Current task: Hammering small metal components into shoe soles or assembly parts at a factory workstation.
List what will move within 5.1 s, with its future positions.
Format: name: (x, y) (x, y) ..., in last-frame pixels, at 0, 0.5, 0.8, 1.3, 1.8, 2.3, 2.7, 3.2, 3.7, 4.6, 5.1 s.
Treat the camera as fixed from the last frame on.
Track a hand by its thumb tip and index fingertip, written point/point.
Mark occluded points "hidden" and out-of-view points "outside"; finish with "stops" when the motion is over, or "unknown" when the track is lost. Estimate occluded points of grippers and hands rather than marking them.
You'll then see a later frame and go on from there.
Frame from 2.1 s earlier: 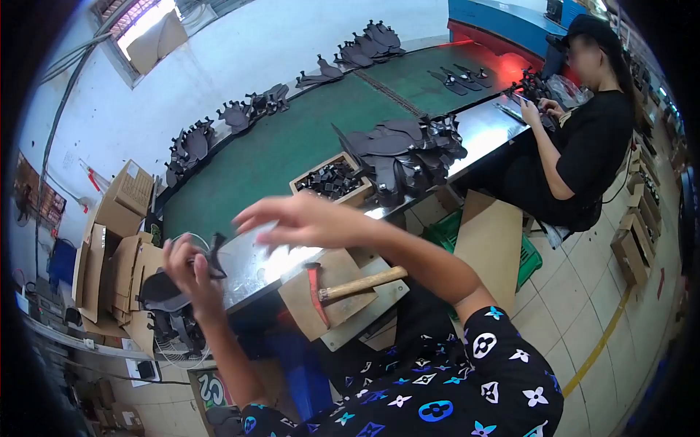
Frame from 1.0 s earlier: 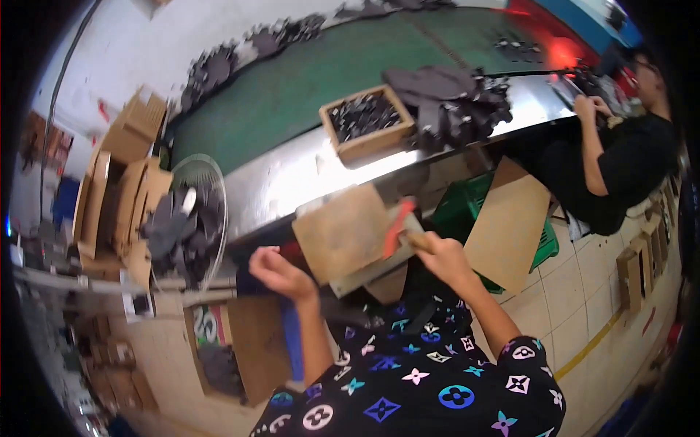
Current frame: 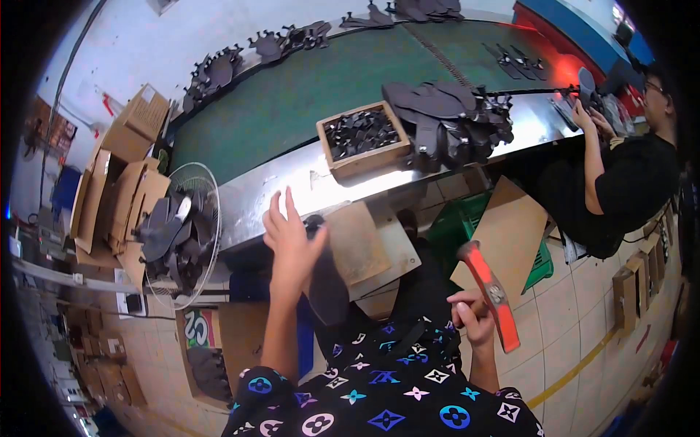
red-headed hammer with wooden handle: (488, 299) (481, 277) (489, 253) (386, 209) (345, 196) (326, 210) (322, 211) (348, 229) (342, 236) (344, 252) (344, 252)
black heeled shoe sole: (325, 279) (328, 278) (328, 278) (324, 281) (346, 273) (352, 275) (349, 278) (347, 275) (350, 278) (359, 371) (261, 292)
small black heel tip with metal pin: hidden hidden (358, 148) (355, 250) (321, 221) (321, 220) (323, 222) (323, 224) (327, 248) (342, 321) hidden
left hand: (320, 228)/(285, 189) (346, 140)/(341, 138) (356, 152)/(355, 149) (326, 237)/(315, 217) (328, 227)/(321, 217) (330, 228)/(323, 220) (321, 230)/(319, 218) (326, 237)/(316, 208) (332, 240)/(325, 218) (344, 342)/(368, 353) (177, 276)/(199, 264)
right hand: (460, 304)/(452, 298) (463, 280)/(457, 278) (455, 250)/(454, 237) (355, 242)/(365, 241) (328, 222)/(332, 218) (329, 223)/(328, 211) (326, 227)/(326, 212) (347, 264)/(339, 233) (347, 259)/(338, 234) (337, 313)/(333, 326) (398, 221)/(392, 213)

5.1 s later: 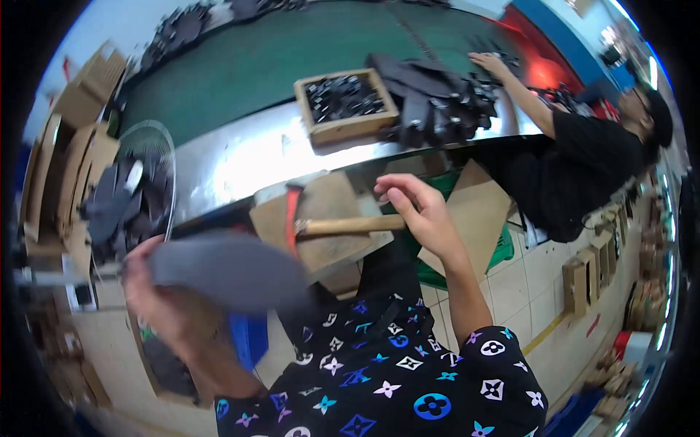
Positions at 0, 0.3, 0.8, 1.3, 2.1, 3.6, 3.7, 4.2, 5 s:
red-headed hammer with wooden handle: (326, 227) (326, 227) (344, 230) (359, 233) (357, 198) (460, 232) (467, 216) (433, 161) (312, 143)
brown square work pad: (313, 222) (313, 222) (313, 222) (313, 222) (314, 225) (309, 208) stops
black heeled shoe sole: (227, 271) (90, 226) hidden hidden hidden hidden hidden hidden hidden
black heeled shoe sole: hidden hidden (289, 189) (245, 245) (266, 244) (291, 240) (291, 240) (291, 240) (319, 248)
small black heel tip with metal pin: hidden hidden hidden hidden hidden (337, 88) (353, 86) (365, 225) (297, 177)
left hand: (131, 257)/(156, 240) (107, 263)/(92, 264) (330, 194)/(267, 143) (232, 205)/(238, 198) (251, 194)/(261, 183) (337, 91)/(336, 93) (349, 86)/(351, 92) (352, 230)/(341, 172) (297, 191)/(291, 176)
right hand: (391, 192)/(382, 184) (499, 91)/(506, 89) (309, 201)/(307, 161) (373, 248)/(375, 214) (361, 221)/(365, 202) (444, 243)/(442, 232) (444, 231)/(442, 217) (374, 232)/(365, 212) (306, 181)/(305, 172)

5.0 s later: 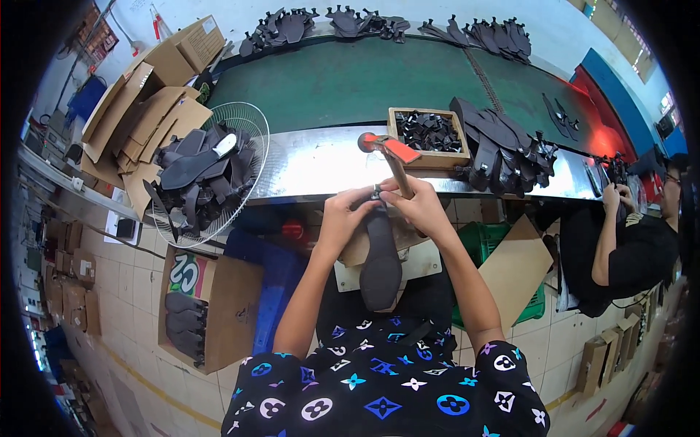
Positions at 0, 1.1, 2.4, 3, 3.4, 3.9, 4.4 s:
red-headed hammer with wooden handle: (396, 166) (447, 210) (393, 241) (393, 241) (393, 241) (391, 241) (483, 306)
black heeled shoe sole: (380, 256) (381, 259) (397, 338) (300, 230) (200, 155) hidden hidden
black heeled shoe sole: hidden hidden hidden hidden hidden (350, 207) (405, 250)
small black heel tip with metal pin: (376, 191) (376, 200) (419, 302) hidden hidden hidden hidden
left hand: (373, 203)/(371, 189) (374, 217)/(360, 180) (411, 320)/(410, 325) (220, 194)/(227, 190) (239, 185)/(212, 173) (319, 182)/(298, 165) (401, 173)/(401, 150)
right hand: (384, 196)/(385, 189) (434, 249)/(437, 216) (432, 292)/(401, 298) (461, 210)/(461, 196) (529, 121)/(531, 124) (383, 247)/(409, 204) (468, 302)/(459, 308)

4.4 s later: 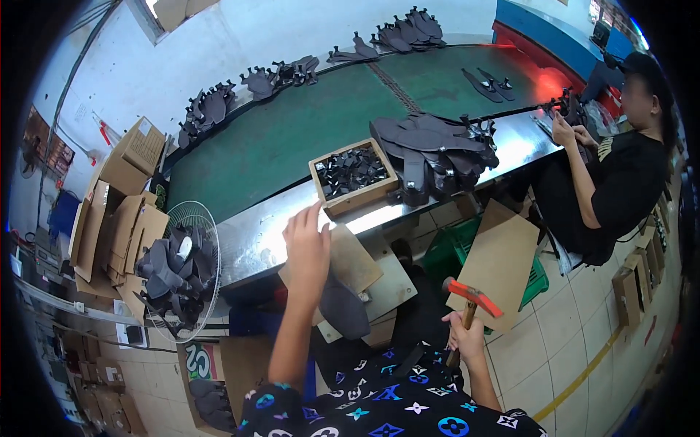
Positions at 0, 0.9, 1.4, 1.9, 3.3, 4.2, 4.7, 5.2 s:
red-headed hammer with wooden handle: (469, 310) (445, 252) (385, 232) (333, 224) (340, 263) (349, 282) stops
black heeled shoe sole: (337, 300) (337, 300) (330, 292) (353, 297) (345, 311) (320, 377) (316, 381) (353, 380)
small black heel tip with metal pin: hidden (392, 269) (331, 258) (313, 249) hidden (336, 330) (351, 353) (367, 356)
left hand: (329, 224)/(319, 204) (334, 261)/(324, 254) (317, 262)/(300, 250) (321, 259)/(314, 245) (331, 272)/(285, 233) (339, 351)/(351, 351) (348, 372)/(353, 358) (361, 356)/(358, 354)
right hand: (449, 314)/(444, 322) (396, 276)/(390, 253) (344, 270)/(340, 251) (325, 249)/(324, 241) (339, 288)/(333, 274) (322, 314)/(318, 298) (343, 365)/(325, 352) (354, 352)/(337, 345)

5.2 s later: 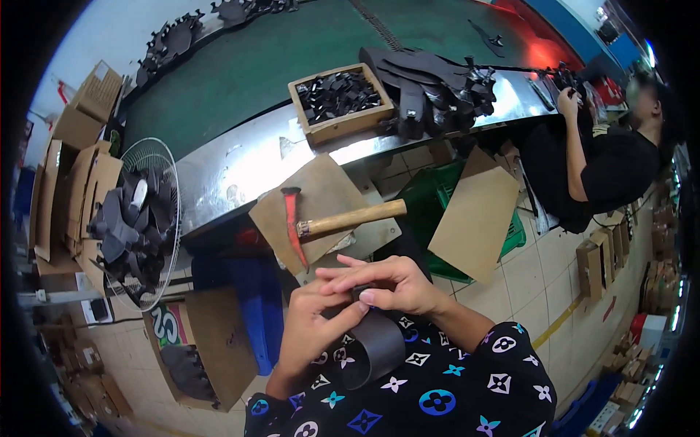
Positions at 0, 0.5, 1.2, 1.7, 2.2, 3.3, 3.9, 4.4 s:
red-headed hammer with wooden handle: (330, 223) (330, 223) (330, 223) (330, 223) (330, 223) (472, 229) (502, 218) (340, 125)
black heeled shoe sole: (374, 339) (397, 359) (468, 217) (476, 211) stops
black heeled shoe sole: hidden hidden hidden (428, 64) (210, 231) (318, 231) stops
small black heel tip with metal pin: (392, 306) (403, 311) (507, 173) (500, 198) stops
small black heel tip with metal pin: hidden hidden hidden hidden hidden (306, 88) (391, 284) (317, 182)
left hand: (364, 305)/(359, 302) (401, 334)/(407, 311) (400, 236)/(376, 179) (340, 222)/(343, 189) (223, 235)/(209, 223) (304, 88)/(306, 87) (373, 284)/(333, 296) (286, 176)/(262, 160)
right hand: (361, 300)/(338, 292) (418, 338)/(372, 267) (492, 211)/(489, 207) (443, 55)/(450, 52) (294, 249)/(288, 201) (437, 238)/(433, 220) (389, 294)/(392, 271) (326, 189)/(325, 182)

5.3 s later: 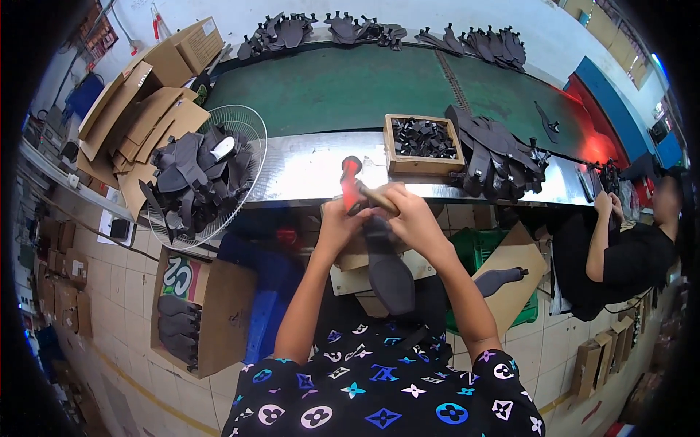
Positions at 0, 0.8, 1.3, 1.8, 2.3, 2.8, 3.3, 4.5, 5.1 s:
red-headed hammer with wooden handle: (365, 192) (398, 223) (415, 207) (380, 236) (380, 236) (380, 236) (380, 236) (380, 236) (477, 306)
black heeled shoe sole: (387, 264) (389, 265) (386, 261) (388, 345) (384, 371) (390, 358) (390, 366) (202, 145) hidden
small black heel tip with metal pin: hidden hidden (364, 210) (406, 300) (423, 339) (426, 335) (429, 332) hidden hidden
left hand: (369, 212)/(366, 200) (380, 224)/(348, 170) (364, 220)/(364, 206) (403, 320)/(411, 323) (404, 356)/(408, 354) (402, 331)/(403, 324) (416, 345)/(425, 345) (190, 181)/(169, 178) (528, 148)/(516, 128)
right hand: (382, 213)/(378, 197) (412, 247)/(412, 224) (421, 244)/(423, 211) (410, 278)/(397, 256) (430, 350)/(413, 326) (409, 326)/(385, 308) (434, 340)/(417, 320) (411, 259)/(420, 220) (450, 316)/(447, 319)

